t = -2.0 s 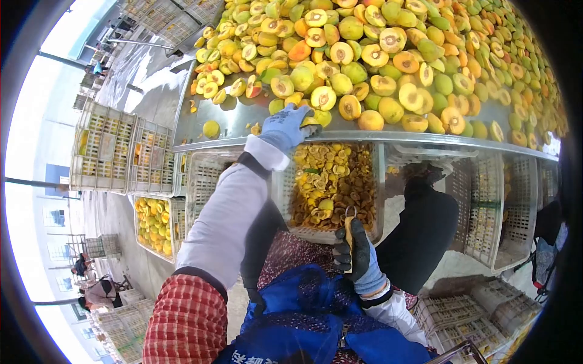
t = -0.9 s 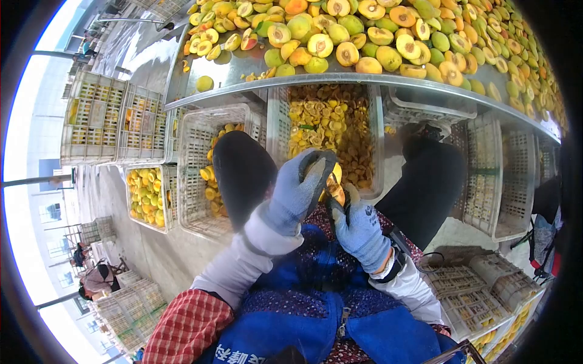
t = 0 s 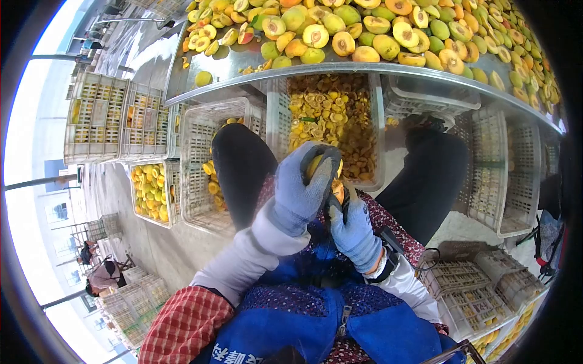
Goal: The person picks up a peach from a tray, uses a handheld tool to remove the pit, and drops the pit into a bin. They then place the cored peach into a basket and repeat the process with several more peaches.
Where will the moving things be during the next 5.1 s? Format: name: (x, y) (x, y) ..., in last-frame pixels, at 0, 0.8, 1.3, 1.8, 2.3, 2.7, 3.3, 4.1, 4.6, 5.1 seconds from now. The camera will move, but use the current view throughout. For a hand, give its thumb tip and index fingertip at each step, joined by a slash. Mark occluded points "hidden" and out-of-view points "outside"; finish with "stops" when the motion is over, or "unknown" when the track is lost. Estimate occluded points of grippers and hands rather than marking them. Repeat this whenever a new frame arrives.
wooden-handled pitting tool: (338, 189) (341, 187) (337, 194) (328, 202) (347, 195) (340, 189) (349, 157) (326, 163) (334, 184) (345, 189)
yellow-green peach half: (324, 167) (332, 164) (341, 170) (332, 175) (316, 169) (187, 151) hidden hidden hidden hidden
yellow-green peach half: (282, 63) (282, 63) (282, 63) (282, 63) (282, 63) (282, 63) (292, 83) (315, 141) (334, 160) (327, 163)
left hand: (330, 161)/(331, 151) (342, 164)/(344, 153) (336, 156)/(345, 153) (325, 157)/(331, 157) (311, 153)/(312, 143) (192, 145)/(184, 138) (280, 72)/(275, 60) (301, 127)/(324, 125) (324, 153)/(338, 145) (332, 157)/(336, 151)
right hand: (330, 207)/(340, 178) (333, 207)/(325, 189) (350, 190)/(333, 210) (341, 197)/(324, 221) (358, 192)/(341, 215) (352, 184)/(333, 208) (357, 153)/(339, 171) (323, 182)/(335, 144) (329, 200)/(323, 192) (356, 178)/(338, 203)

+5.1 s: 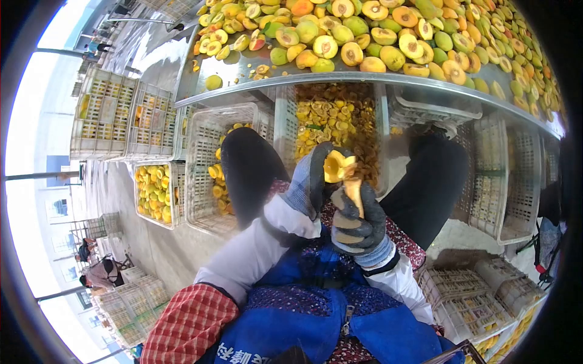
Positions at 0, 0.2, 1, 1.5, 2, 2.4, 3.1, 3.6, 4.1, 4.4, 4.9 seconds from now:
wooden-handled pitting tool: (353, 191) (351, 189) (364, 157) (355, 156) (348, 151) (346, 166) (366, 172) (348, 185) (345, 188) (343, 193) (348, 204)
yellow-green peach half: (336, 167) (278, 152) hidden hidden hidden hidden hidden hidden hidden hidden hidden
green-skinned peach half: (279, 56) (279, 56) (281, 60) (287, 67) (316, 115) (337, 149) (334, 160) (337, 160) (339, 168) (332, 167) (355, 177)
left hand: (341, 162)/(345, 156) (269, 143)/(271, 135) (287, 66)/(269, 50) (295, 67)/(282, 54) (315, 105)/(316, 92) (320, 131)/(334, 126) (337, 150)/(347, 142) (329, 157)/(337, 144) (344, 157)/(352, 153) (348, 162)/(351, 155) (361, 166)/(369, 161)
right hand: (364, 182)/(346, 204) (362, 182)/(347, 199) (374, 153)/(355, 165) (359, 151)/(344, 168) (351, 163)/(343, 158) (342, 184)/(353, 157) (357, 188)/(364, 171) (341, 207)/(351, 180) (343, 207)/(348, 181) (337, 211)/(339, 189) (361, 196)/(344, 226)

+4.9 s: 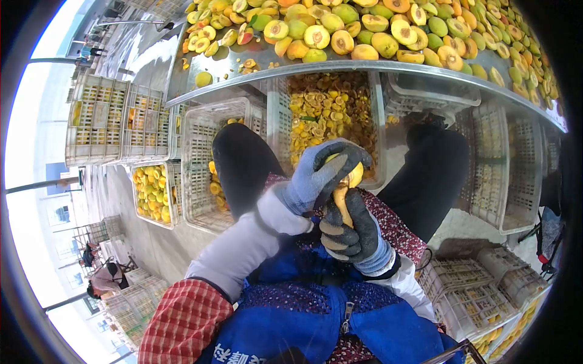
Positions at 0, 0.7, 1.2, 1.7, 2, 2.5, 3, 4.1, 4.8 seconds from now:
wooden-handled pitting tool: (342, 198) (344, 189) (353, 157) (356, 155) (358, 143) (341, 147) (340, 169) (358, 173) (346, 156)
green-skinned peach half: (348, 170) (209, 149) hidden hidden hidden hidden hidden hidden hidden
yellow peach half: (276, 30) (276, 30) (275, 27) (265, 54) (269, 53) (323, 135) (335, 153) (320, 161) hidden
left hand: (353, 159)/(362, 154) (195, 137)/(202, 130) (303, 51)/(291, 30) (276, 59)/(255, 42) (277, 52)/(268, 46) (311, 116)/(315, 114) (323, 136)/(335, 127) (318, 152)/(328, 141) (325, 50)/(303, 50)
right hand: (354, 190)/(338, 222) (356, 182)/(336, 207) (360, 151)/(342, 170) (364, 150)/(346, 168) (365, 136)/(347, 153) (339, 163)/(348, 142) (336, 188)/(347, 166) (369, 168)/(357, 191) (359, 151)/(341, 166)

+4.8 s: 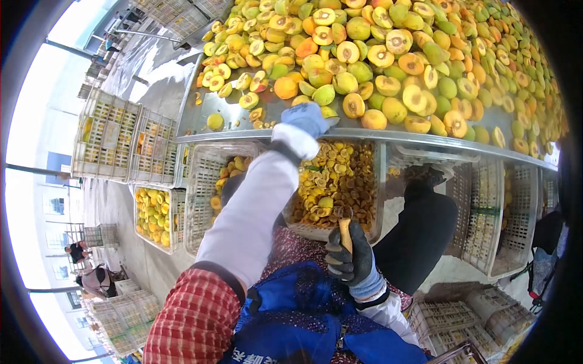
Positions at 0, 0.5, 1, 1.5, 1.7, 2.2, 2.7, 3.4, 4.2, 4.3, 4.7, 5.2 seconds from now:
wooden-handled pitting tool: (344, 229) (365, 215) (342, 245) (336, 255) (336, 255) (336, 270) (338, 256) (357, 220) (365, 221) (353, 228) (343, 241) (339, 256)
yellow-green peach half: (327, 113) (336, 174) (343, 226) (336, 241) (340, 243) (344, 248) (266, 215) hidden hidden hidden hidden hidden
orange peach half: (302, 101) (302, 101) (302, 101) (302, 101) (302, 101) (302, 101) (302, 101) (306, 87) (335, 186) (339, 211) (336, 235) (342, 243)
left hand: (337, 117)/(315, 112) (332, 197)/(337, 157) (334, 223)/(344, 213) (340, 230)/(350, 230) (343, 232)/(350, 235) (346, 237)/(355, 244) (273, 213)/(268, 199) (311, 115)/(307, 91) (329, 172)/(341, 165) (336, 196)/(352, 194) (324, 223)/(342, 209) (335, 231)/(344, 224)
right hand: (357, 224)/(339, 239) (370, 219)/(351, 229) (335, 262)/(349, 239) (332, 269)/(342, 247) (329, 268)/(331, 255) (346, 262)/(334, 288) (350, 246)/(336, 269) (365, 217)/(348, 231) (363, 230)/(353, 229) (350, 243)/(358, 224) (337, 259)/(348, 241) (331, 272)/(343, 249)

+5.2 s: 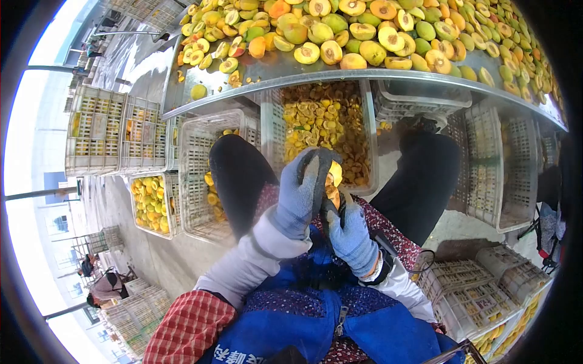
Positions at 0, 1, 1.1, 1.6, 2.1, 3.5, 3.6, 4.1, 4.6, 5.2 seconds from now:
wooden-handled pitting tool: (333, 194) (342, 204) (344, 199) (335, 190) (347, 164) (324, 185) (325, 186) (331, 191) (330, 198) (330, 202)
orange peach half: (333, 175) (352, 183) (350, 176) hidden hidden hidden hidden hidden hidden hidden
green-skinned peach half: (306, 53) (306, 53) (306, 53) (306, 53) (312, 49) (316, 170) (319, 172) (327, 171) (329, 180) (340, 181)
left hand: (323, 162)/(332, 155) (348, 168)/(355, 160) (349, 166)/(354, 157) (193, 148)/(191, 143) (323, 61)/(300, 40) (309, 161)/(315, 152) (303, 154)/(313, 151) (318, 161)/(324, 151) (328, 162)/(333, 161) (339, 161)/(349, 165)
right hand: (326, 213)/(337, 186) (352, 197)/(338, 224) (354, 191)/(343, 217) (346, 184)/(330, 206) (356, 158)/(340, 175) (325, 200)/(332, 182) (325, 201)/(332, 181) (326, 210)/(329, 186) (321, 215)/(328, 194) (343, 196)/(330, 226)

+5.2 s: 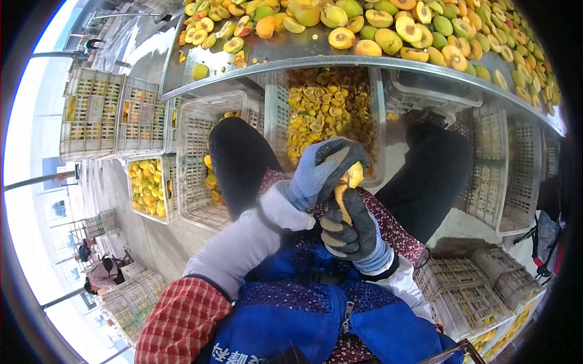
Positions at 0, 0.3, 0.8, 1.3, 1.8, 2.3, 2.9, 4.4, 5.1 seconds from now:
wooden-handled pitting tool: (341, 195) (337, 200) (346, 188) (348, 160) (372, 152) (381, 141) (361, 151) (356, 193) (348, 162)
green-skinned peach half: (353, 173) (346, 179) (229, 159) hidden hidden hidden hidden hidden hidden
yellow peach half: hidden hidden hidden hidden (379, 32) (350, 70) (321, 159) (323, 166) hidden
left hand: (354, 153)/(363, 157) (347, 158)/(356, 157) (232, 144)/(234, 131) (409, 37)/(401, 11) (386, 40)/(382, 23) (355, 82)/(356, 44) (317, 144)/(328, 138) (311, 144)/(330, 149) (264, 58)/(246, 53)
right hand: (354, 190)/(339, 221) (349, 192)/(341, 219) (356, 181)/(343, 203) (356, 154)/(342, 169) (380, 148)/(364, 157) (381, 148)/(367, 154) (339, 173)/(342, 158) (366, 181)/(352, 213) (358, 153)/(338, 172)

